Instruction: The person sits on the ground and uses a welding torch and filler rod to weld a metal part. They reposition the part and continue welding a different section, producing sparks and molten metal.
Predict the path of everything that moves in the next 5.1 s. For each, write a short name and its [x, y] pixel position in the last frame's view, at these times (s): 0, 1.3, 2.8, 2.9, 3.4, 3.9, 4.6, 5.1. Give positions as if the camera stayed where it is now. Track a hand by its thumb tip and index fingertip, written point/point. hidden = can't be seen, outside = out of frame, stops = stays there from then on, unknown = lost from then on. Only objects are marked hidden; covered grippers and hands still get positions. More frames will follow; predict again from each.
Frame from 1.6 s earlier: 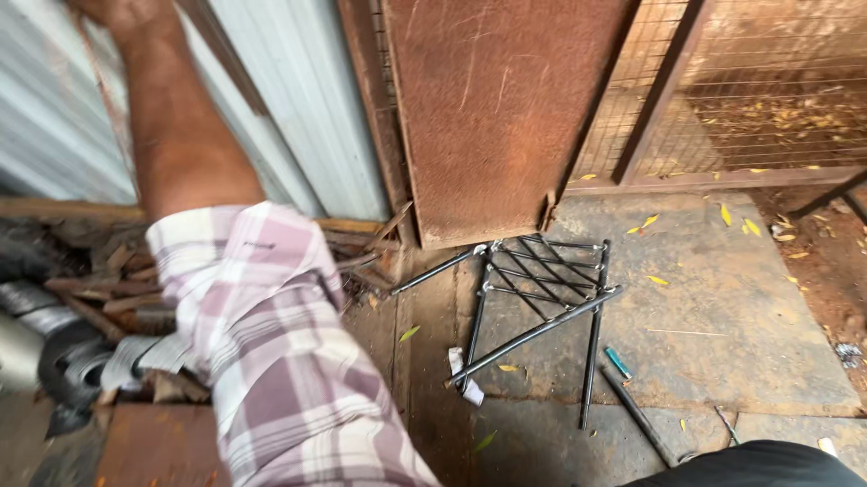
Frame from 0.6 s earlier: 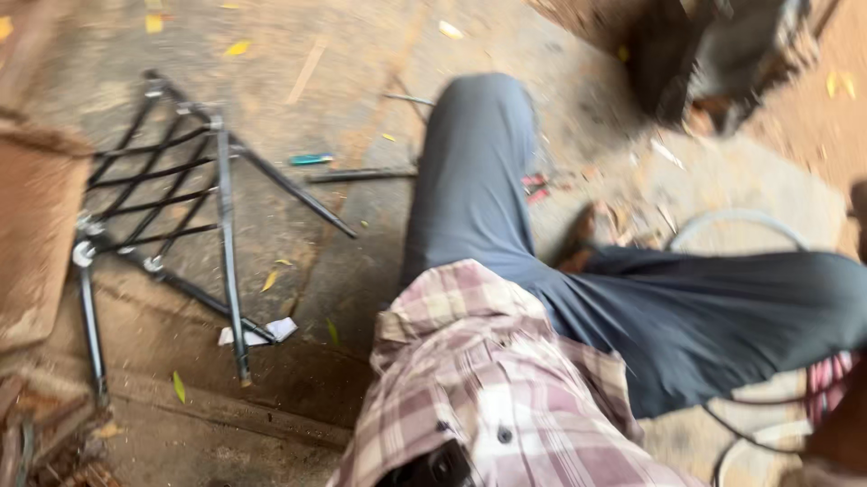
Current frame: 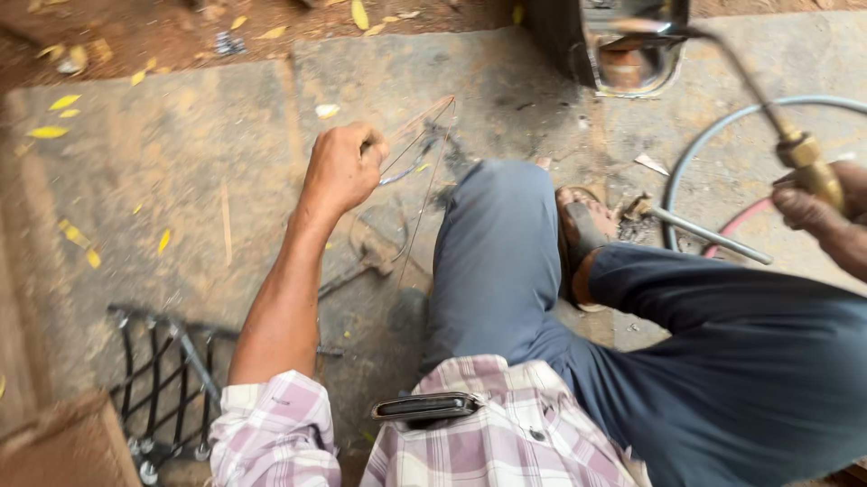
brass welding torch: [799, 152] [636, 165] [634, 171] [634, 170] [634, 169] [647, 163] [759, 174] [711, 156]
long copper filler rod: [404, 146] [459, 127] [455, 129] [456, 129] [456, 128] [444, 131] [468, 81] [495, 25]
short copper filler rod: [428, 189] [479, 155] [474, 160] [474, 159] [475, 158] [348, 133] stops
blue and white braided cord: [401, 173] [406, 167] [403, 170] [403, 169] [404, 169] [404, 171] [363, 194] [363, 194]
left hand: [377, 146]/[375, 145] [432, 143]/[428, 144] [430, 144]/[426, 143] [430, 144]/[426, 143] [430, 145]/[425, 145] [414, 151]/[412, 151] [232, 32]/[240, 14] [560, 51]/[556, 48]
right hand: [773, 193]/[780, 184] [639, 200]/[650, 198] [638, 207]/[654, 211] [638, 205]/[653, 209] [638, 203]/[651, 207] [653, 203]/[662, 201] [752, 202]/[750, 218] [714, 183]/[713, 201]

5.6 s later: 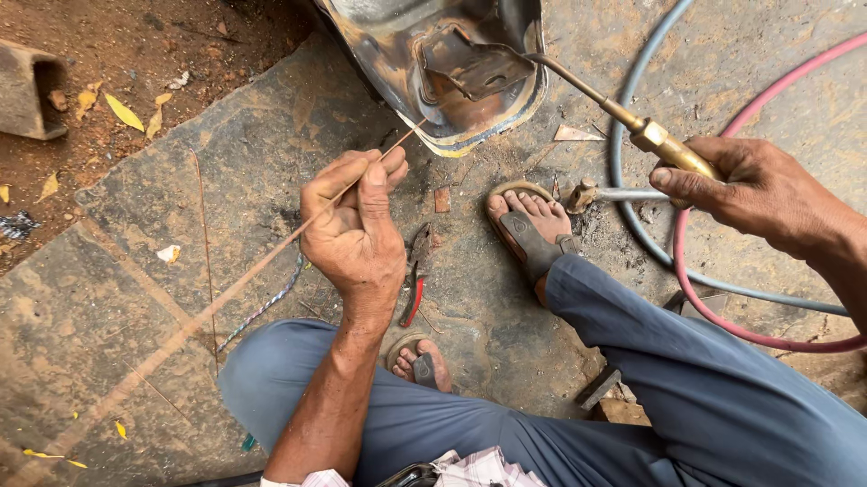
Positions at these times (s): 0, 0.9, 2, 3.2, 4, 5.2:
brass welding torch: [650, 135] [672, 120] [668, 117] stops
long copper filler rod: [257, 268] [345, 271] [356, 271] stops
left hand: [379, 173]/[364, 164] [419, 179]/[406, 174] [426, 183]/[419, 177] stops
right hand: [658, 181]/[669, 192] [688, 188]/[696, 187] [671, 161]/[689, 175] [670, 165]/[693, 180] stops

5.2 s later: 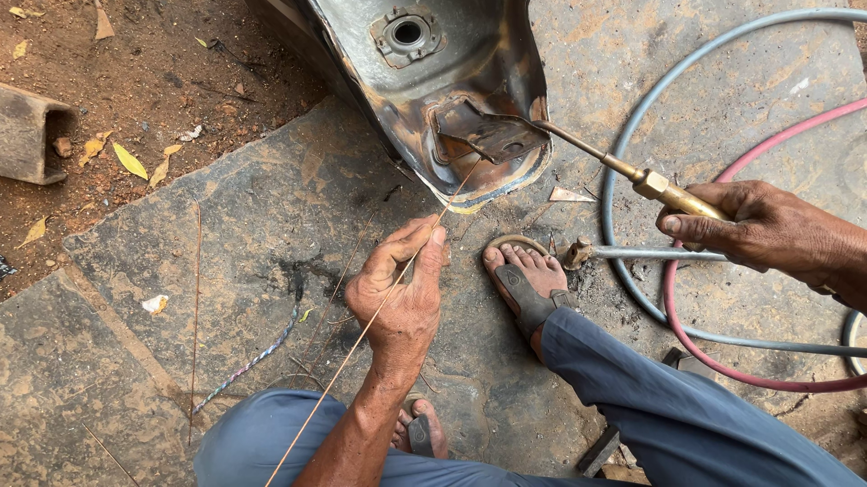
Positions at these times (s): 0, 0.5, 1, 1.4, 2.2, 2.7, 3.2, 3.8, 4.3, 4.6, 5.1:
right hand: [659, 225]/[685, 243] [657, 226]/[678, 241] [662, 229]/[676, 240] [651, 229]/[675, 242] [649, 229]/[666, 236] [655, 230]/[666, 238] [656, 230]/[667, 233] [654, 232]/[665, 237] [650, 227]/[667, 239] [651, 228]/[670, 240] [647, 231]/[662, 237]

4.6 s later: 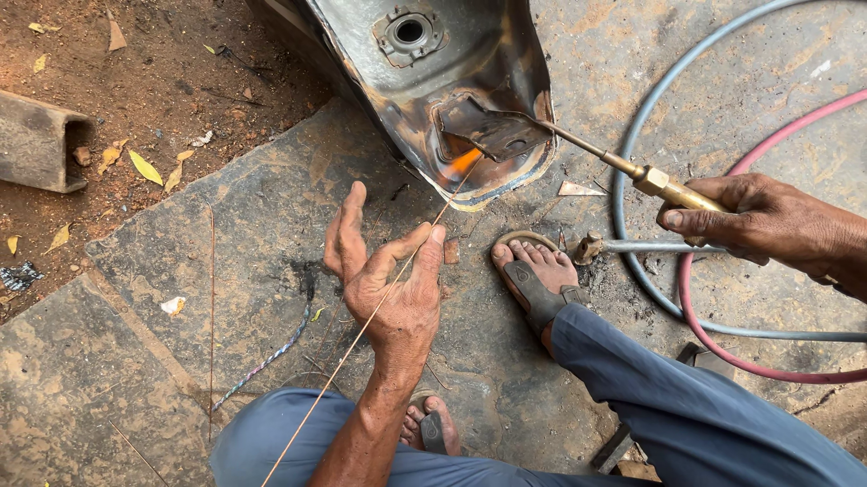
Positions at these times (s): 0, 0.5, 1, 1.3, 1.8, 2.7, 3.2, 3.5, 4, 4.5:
brass welding torch: [652, 180] [649, 182] [648, 183] [648, 181] [661, 181] [637, 196] stops
long copper filler rod: [363, 329] [364, 329] [367, 329] [368, 327] [367, 326] [316, 329] stops
left hand: [445, 239]/[433, 235] [445, 238]/[432, 235] [446, 239]/[434, 236] [447, 237]/[434, 235] [445, 238]/[432, 233] [382, 271]/[366, 262] [380, 270]/[367, 262] stops
right hand: [663, 221]/[683, 233] [659, 224]/[674, 230] [660, 226]/[673, 234] [659, 226]/[675, 236] [672, 224]/[680, 234] [644, 231]/[658, 248] stops

